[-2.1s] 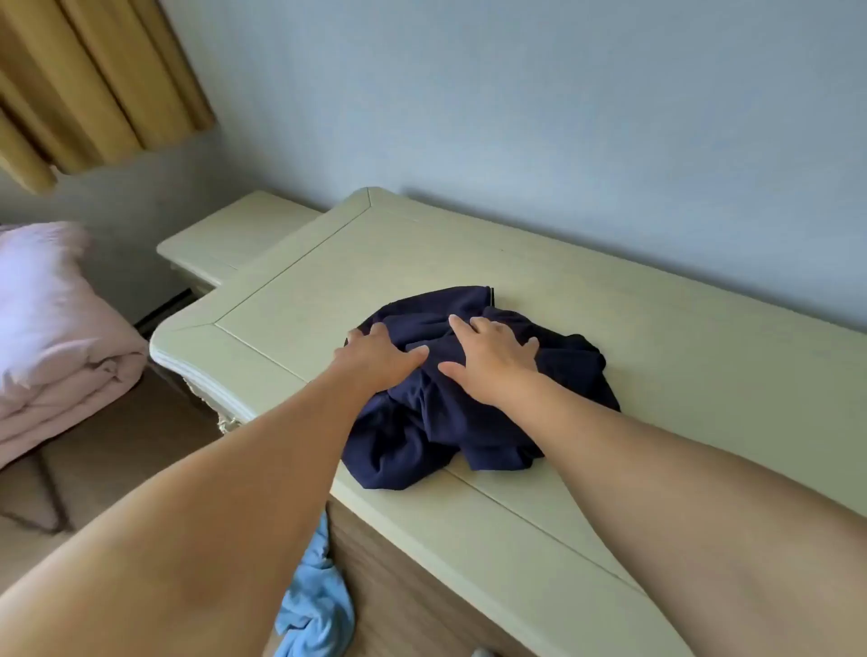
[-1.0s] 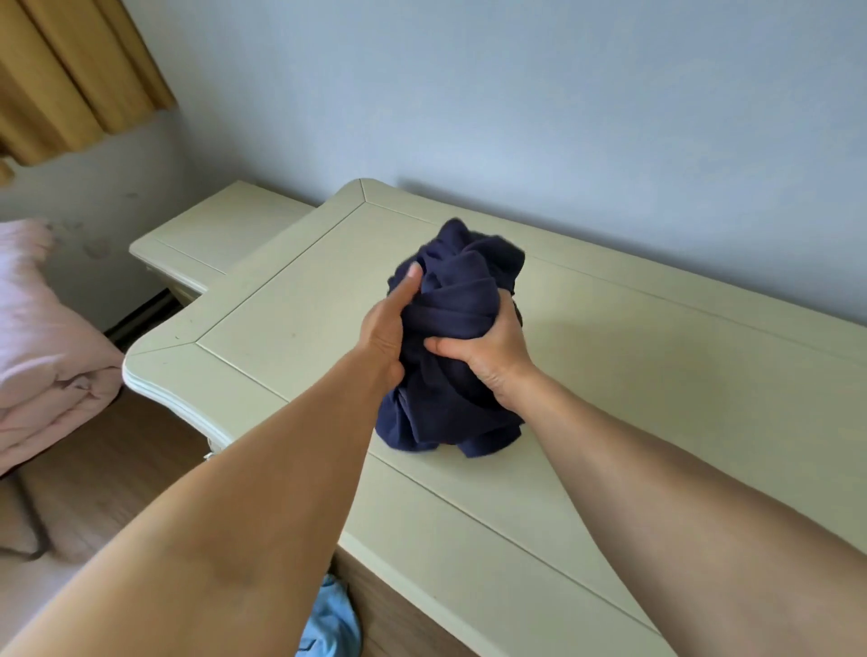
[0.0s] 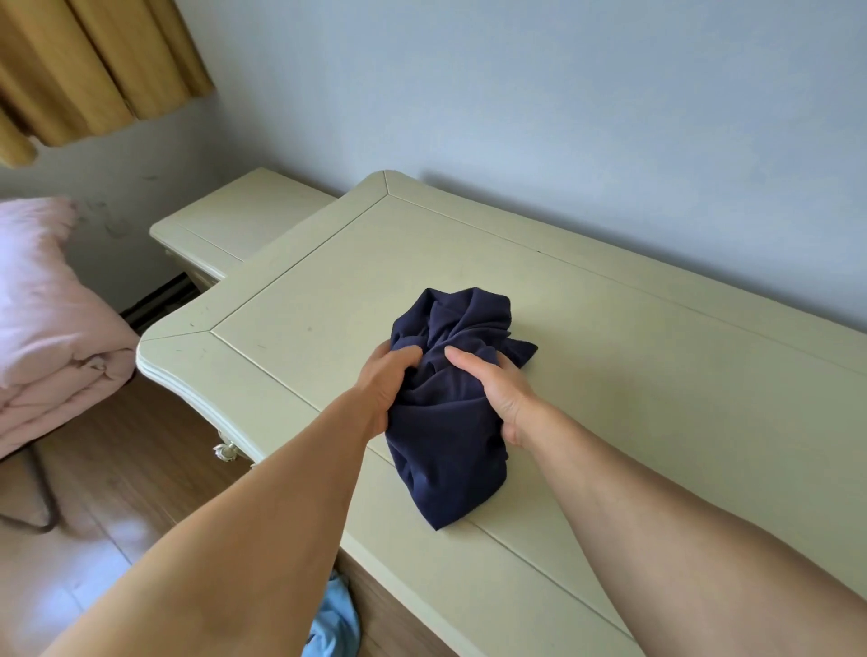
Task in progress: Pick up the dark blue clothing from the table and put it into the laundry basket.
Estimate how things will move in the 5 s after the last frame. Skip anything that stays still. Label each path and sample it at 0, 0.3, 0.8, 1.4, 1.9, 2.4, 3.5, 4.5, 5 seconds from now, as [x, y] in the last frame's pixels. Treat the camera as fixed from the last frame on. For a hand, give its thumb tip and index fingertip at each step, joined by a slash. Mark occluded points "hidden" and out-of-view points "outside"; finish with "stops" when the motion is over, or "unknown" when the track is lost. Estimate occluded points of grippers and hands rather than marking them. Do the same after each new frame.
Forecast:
dark navy garment: [451, 396] [438, 370] [440, 393] [436, 379] [420, 374] [234, 378] outside outside outside
left hand: [426, 365]/[430, 356] [430, 310]/[418, 323] [445, 341]/[393, 354] [431, 354]/[392, 360] [415, 328]/[411, 344] [224, 342]/[213, 349] outside outside outside
right hand: [440, 351]/[453, 353] [436, 344]/[446, 345] [424, 341]/[477, 345] [461, 384]/[468, 376] [415, 337]/[421, 344] [248, 348]/[256, 339] outside outside outside

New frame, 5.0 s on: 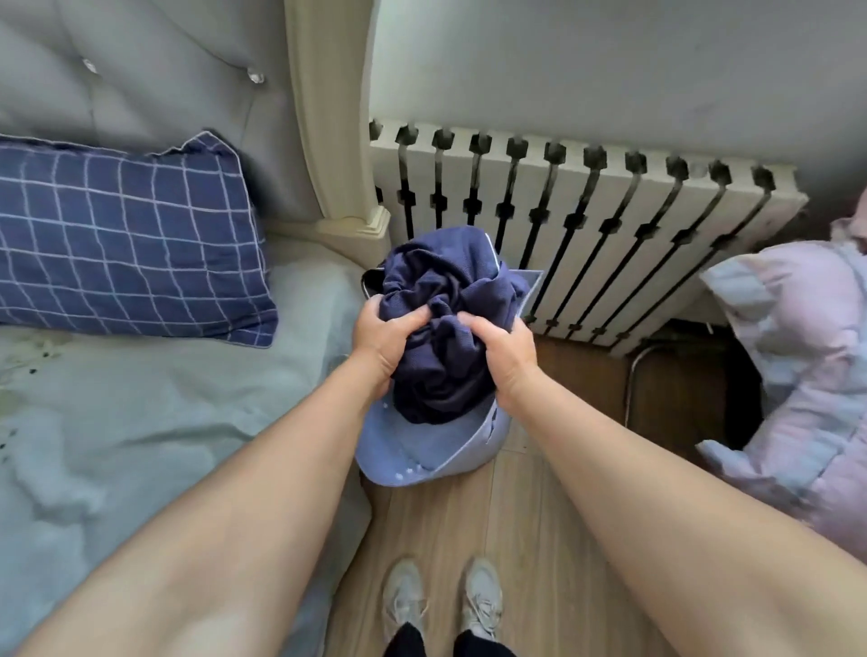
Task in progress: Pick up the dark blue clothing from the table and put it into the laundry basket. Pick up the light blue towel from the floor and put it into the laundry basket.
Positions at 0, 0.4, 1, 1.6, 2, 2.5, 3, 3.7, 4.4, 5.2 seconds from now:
dark navy garment: [442, 322] [436, 357] [424, 419] stops
left hand: [433, 309]/[416, 298] [422, 345]/[412, 340] [442, 339]/[433, 338] [618, 446]/[601, 443] outside outside outside outside outside outside
right hand: [457, 317]/[466, 307] [454, 355]/[451, 345] [471, 361]/[472, 345] [611, 501]/[609, 474] outside outside outside outside outside unknown

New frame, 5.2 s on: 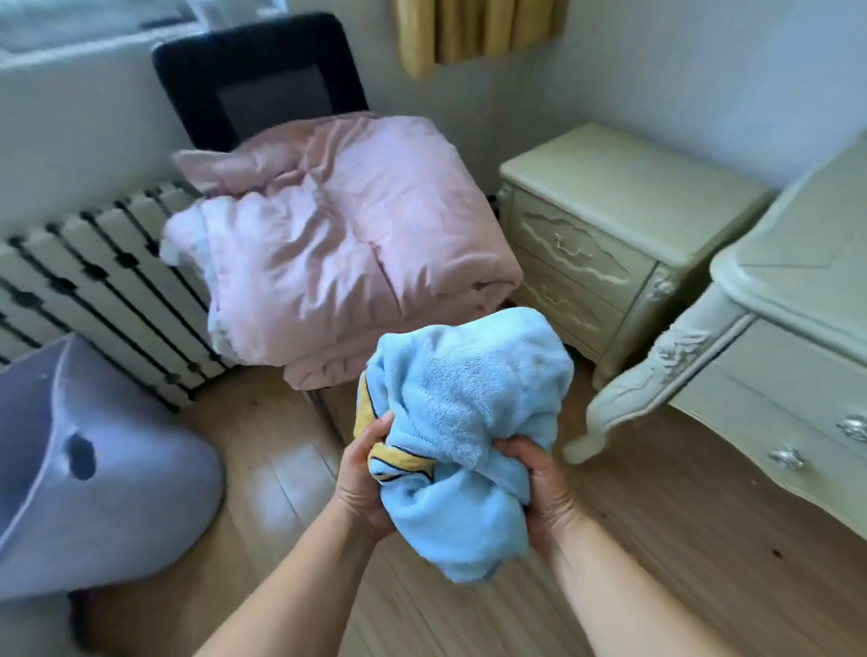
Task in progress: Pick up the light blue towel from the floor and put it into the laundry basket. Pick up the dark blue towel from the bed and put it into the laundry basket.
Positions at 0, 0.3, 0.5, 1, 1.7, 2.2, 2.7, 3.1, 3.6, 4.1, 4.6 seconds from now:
light blue towel with yellow cartoon print: [463, 431] [192, 364] outside outside [2, 464] [56, 512] [56, 512] [56, 512] hidden hidden hidden
left hand: [411, 414]/[419, 385] [54, 356]/[92, 326] outside outside outside outside outside outside unknown
right hand: [504, 465]/[469, 447] [115, 361]/[123, 363] outside outside outside outside outside outside unknown

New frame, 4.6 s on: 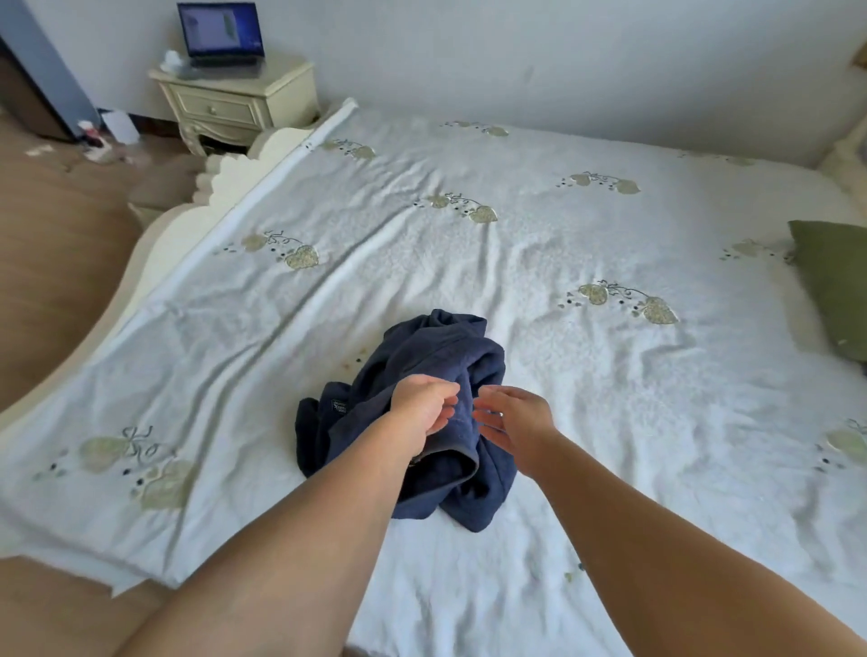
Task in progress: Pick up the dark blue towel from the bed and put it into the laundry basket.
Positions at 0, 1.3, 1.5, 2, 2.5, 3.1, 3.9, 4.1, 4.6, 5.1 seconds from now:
dark blue heathered towel: [420, 413] [463, 261] [446, 334] [443, 374] [447, 362] [448, 383] [449, 348] [460, 393] [458, 399] [446, 396]
left hand: [456, 387]/[455, 390] [448, 227]/[458, 245] [451, 330]/[445, 351] [432, 373]/[381, 359] [442, 361]/[441, 351] [419, 437]/[411, 417] [414, 382]/[411, 367] [399, 431]/[399, 418] [431, 362]/[425, 382] [419, 373]/[422, 377]
right hand: [479, 397]/[478, 395] [463, 277]/[461, 270] [447, 371]/[443, 367] [448, 375]/[468, 408] [456, 411]/[455, 398] [502, 429]/[496, 430] [450, 419]/[465, 395] [435, 461]/[450, 456] [502, 384]/[483, 417] [470, 385]/[455, 414]

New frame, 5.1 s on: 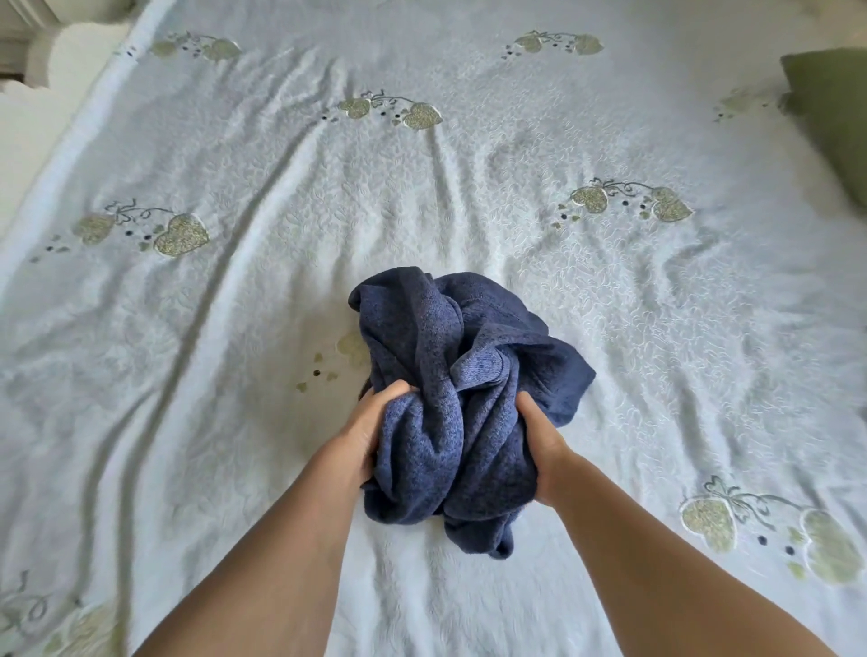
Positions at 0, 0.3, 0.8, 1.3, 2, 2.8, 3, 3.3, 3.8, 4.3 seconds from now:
dark blue heathered towel: [461, 400] [468, 347] [449, 400] [484, 366] outside hidden hidden hidden outside outside
left hand: [420, 389]/[425, 390] [409, 343]/[415, 343] [423, 386]/[384, 364] [442, 364]/[431, 335] outside unknown
right hand: [500, 388]/[481, 423] [497, 380]/[483, 393] [511, 368]/[483, 393] [535, 365]/[509, 377] outside unknown

